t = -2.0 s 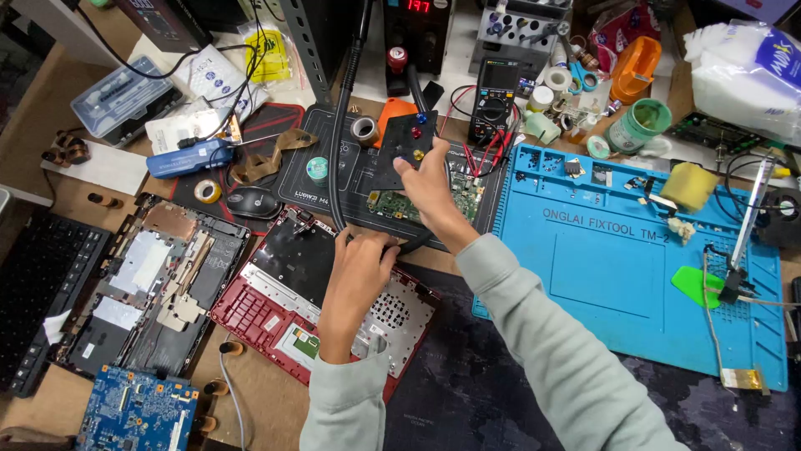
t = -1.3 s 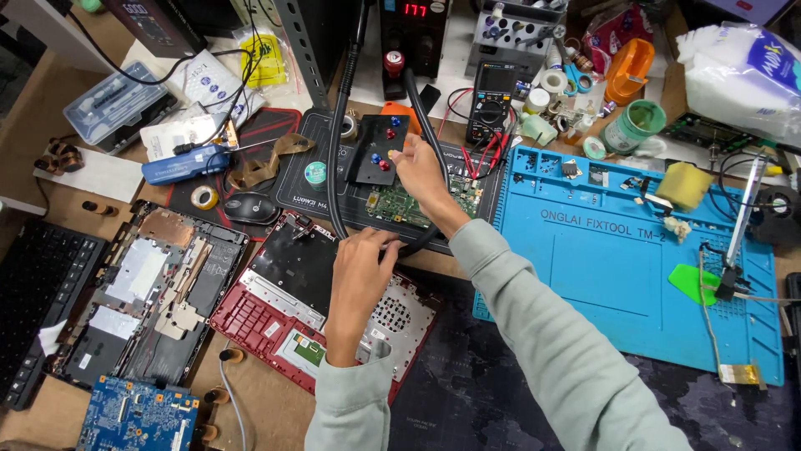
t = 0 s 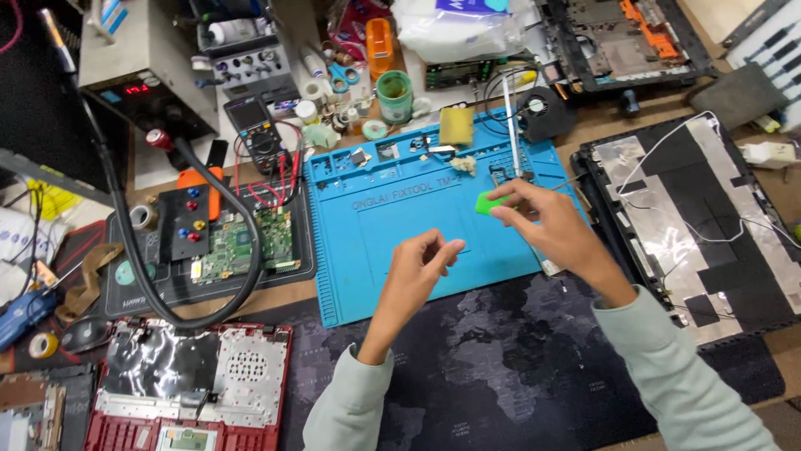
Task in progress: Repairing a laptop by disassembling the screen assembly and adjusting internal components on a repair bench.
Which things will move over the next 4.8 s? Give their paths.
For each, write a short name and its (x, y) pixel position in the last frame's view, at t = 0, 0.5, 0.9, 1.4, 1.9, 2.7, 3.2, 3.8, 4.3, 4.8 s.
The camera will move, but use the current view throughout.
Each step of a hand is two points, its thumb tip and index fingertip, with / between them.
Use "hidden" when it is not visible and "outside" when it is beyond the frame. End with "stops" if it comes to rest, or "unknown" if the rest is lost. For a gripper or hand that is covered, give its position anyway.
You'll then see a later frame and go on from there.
foil-lined laptop lid cover with antenna wires: (696, 232) (696, 232) (676, 228) (711, 211) (527, 248) (411, 302) (410, 304) (410, 287) stops
left hand: (462, 243)/(451, 265) (614, 222)/(603, 211) (633, 218)/(598, 204) (649, 215)/(613, 191) (444, 255)/(422, 229) (341, 294)/(323, 278) (350, 294)/(323, 281) (352, 285)/(325, 270) (350, 286)/(325, 269) (335, 264)/(318, 250)
right hand: (494, 209)/(488, 199) (714, 176)/(734, 163) (721, 183)/(750, 177) (768, 165)/outside (588, 198)/(594, 190) (457, 257)/(464, 247) (466, 263)/(464, 242) (486, 243)/(468, 228) (482, 250)/(472, 235) (469, 258)/(472, 258)

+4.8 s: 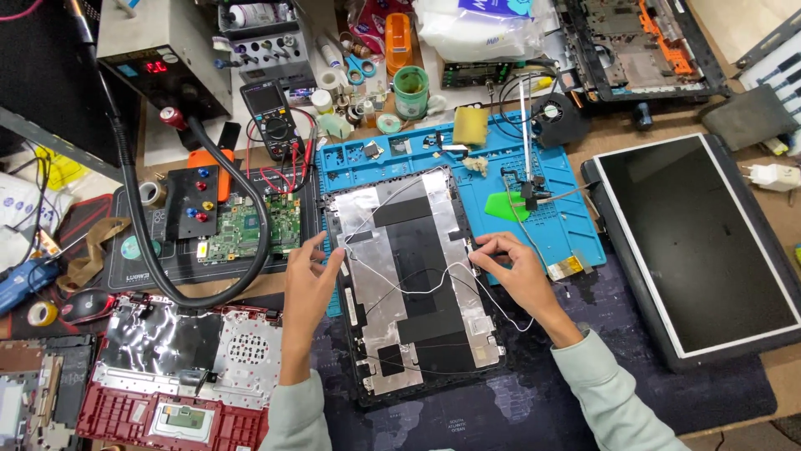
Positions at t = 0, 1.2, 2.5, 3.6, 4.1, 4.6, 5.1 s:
foil-lined laptop lid cover with antenna wires: (413, 282) (410, 282) (418, 284) (415, 284) (422, 270) (577, 246) (679, 245)
left hand: (340, 252)/(324, 238) (405, 168)/(398, 175) (413, 182)/(422, 175) (370, 264)/(340, 246) (379, 263)/(354, 246) (522, 242)/(515, 228) (645, 234)/(639, 239)
right hand: (473, 256)/(476, 257) (456, 203)/(456, 193) (448, 176)/(449, 166) (469, 230)/(473, 218) (482, 233)/(483, 214) (638, 194)/(635, 173) (751, 203)/(750, 187)

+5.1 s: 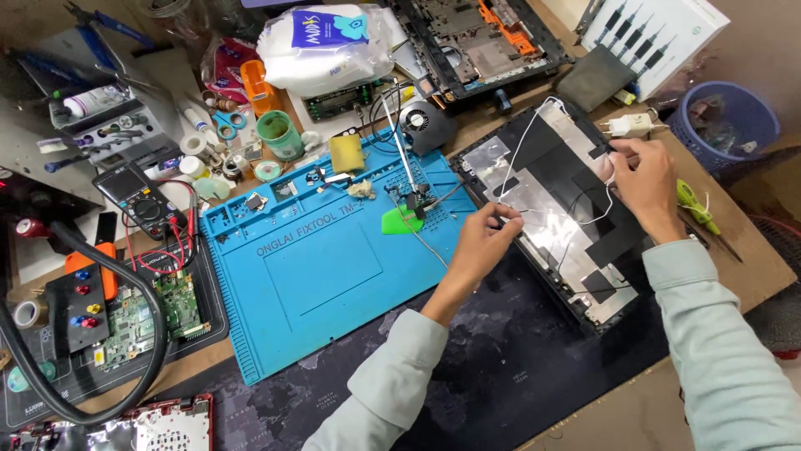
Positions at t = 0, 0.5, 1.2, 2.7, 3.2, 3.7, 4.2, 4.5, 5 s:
red laptop palmrest with keyboard plate: (131, 430) (131, 430) (131, 430) outside outside (328, 327) (333, 322) (332, 323) (326, 325)
left hand: (521, 218)/(519, 223) (535, 220)/(539, 215) (283, 279)/(286, 256) outside outside (209, 346)/(215, 356) (239, 337)/(222, 331) (264, 360)/(225, 334) (252, 393)/(238, 366)
right hand: (617, 156)/(613, 142) (618, 157)/(617, 134) (306, 272)/(301, 265) outside (249, 417)/(240, 417) (395, 285)/(389, 255) (395, 284)/(393, 257) (375, 339)/(367, 292) (344, 394)/(320, 377)

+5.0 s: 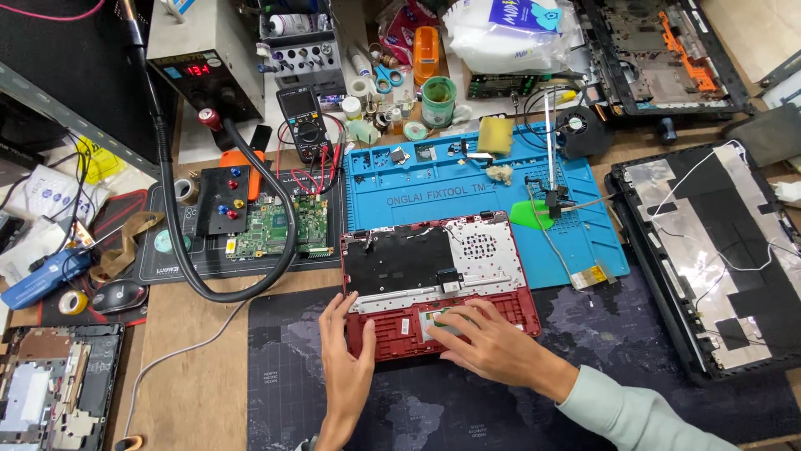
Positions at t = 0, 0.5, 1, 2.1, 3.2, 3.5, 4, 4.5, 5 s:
red laptop palmrest with keyboard plate: (438, 286) (432, 291) (428, 292) (434, 278) (432, 284) (431, 284) (437, 283) (435, 281) (434, 269)
left hand: (369, 321)/(358, 294) (356, 324)/(348, 300) (358, 326)/(348, 300) (343, 324)/(340, 300) (350, 340)/(337, 312) (350, 346)/(341, 317) (336, 339)/(337, 322) (360, 363)/(324, 341) (442, 382)/(435, 346)
right hand: (443, 354)/(430, 329) (445, 356)/(411, 332) (417, 359)/(400, 348) (390, 373)/(376, 370) (431, 348)/(407, 329) (519, 312)/(519, 279) (499, 342)/(520, 281) (491, 340)/(489, 312) (475, 325)/(468, 315)

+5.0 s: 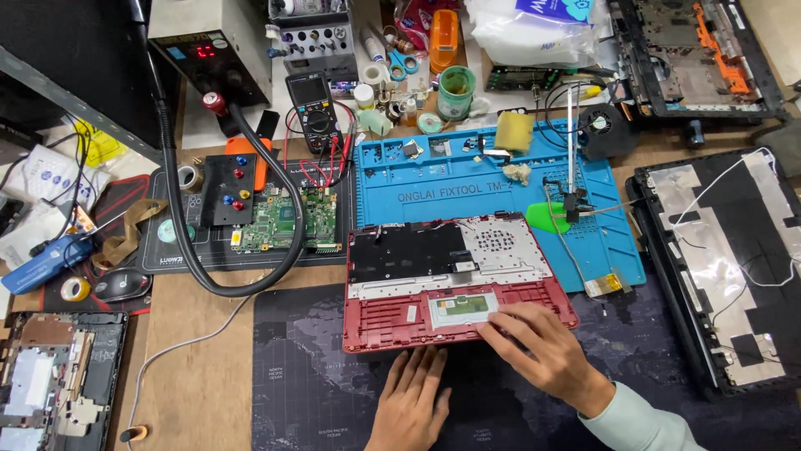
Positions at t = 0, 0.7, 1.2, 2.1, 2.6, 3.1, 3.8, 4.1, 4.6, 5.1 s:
red laptop palmrest with keyboard plate: (453, 283) (431, 206) (447, 289) stops
black Acer laptop screen assembly: (453, 353) (443, 292) (412, 355) stops
left hand: (449, 387)/(444, 352) (444, 364)/(450, 343) (475, 440)/(480, 416) (445, 242)/(451, 221) (458, 219)/(449, 215) (441, 210)/(439, 213) (436, 212)/(444, 220) (464, 214)/(457, 221) (497, 188)/(491, 196) (460, 185)/(451, 188)
right hand: (489, 336)/(482, 327) (475, 188)/(475, 181) (482, 349)/(472, 340) (470, 353)/(457, 342) stops

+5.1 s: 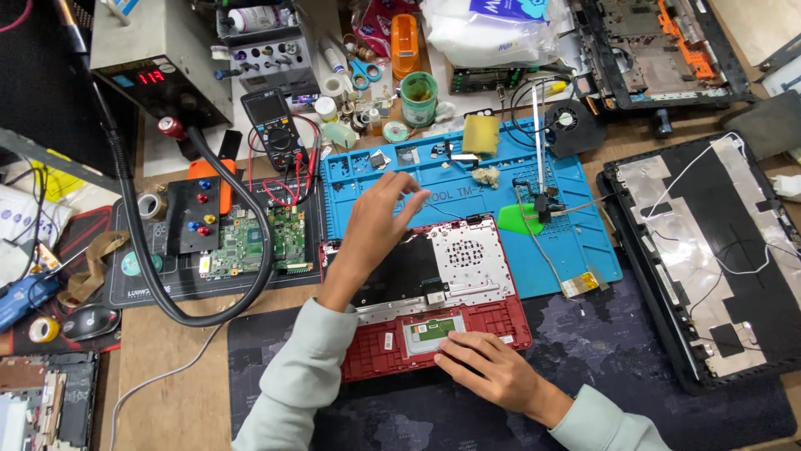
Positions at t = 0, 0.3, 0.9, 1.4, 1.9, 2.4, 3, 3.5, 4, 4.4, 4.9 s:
red laptop palmrest with keyboard plate: (424, 298) (424, 296) (418, 295) (422, 289) (368, 281) (217, 275) (195, 245) (203, 241) (191, 249) stops
left hand: (428, 195)/(419, 198) (370, 263)/(345, 230) (336, 231)/(335, 238) (322, 227)/(331, 225) (255, 300)/(248, 265) (123, 319)/(98, 293) (93, 266)/(92, 248) (122, 257)/(94, 237) (314, 293)/(317, 282) (346, 302)/(341, 282) (327, 297)/(332, 272)
right hand: (448, 369)/(438, 358) (446, 368)/(434, 358) (447, 352)/(428, 338) (463, 301)/(442, 301) (392, 339)/(370, 334) (319, 281)/(316, 240) (289, 256)/(292, 227) (319, 247)/(286, 218) (462, 247)/(455, 217) (490, 267)/(505, 240) (505, 259)/(514, 238)

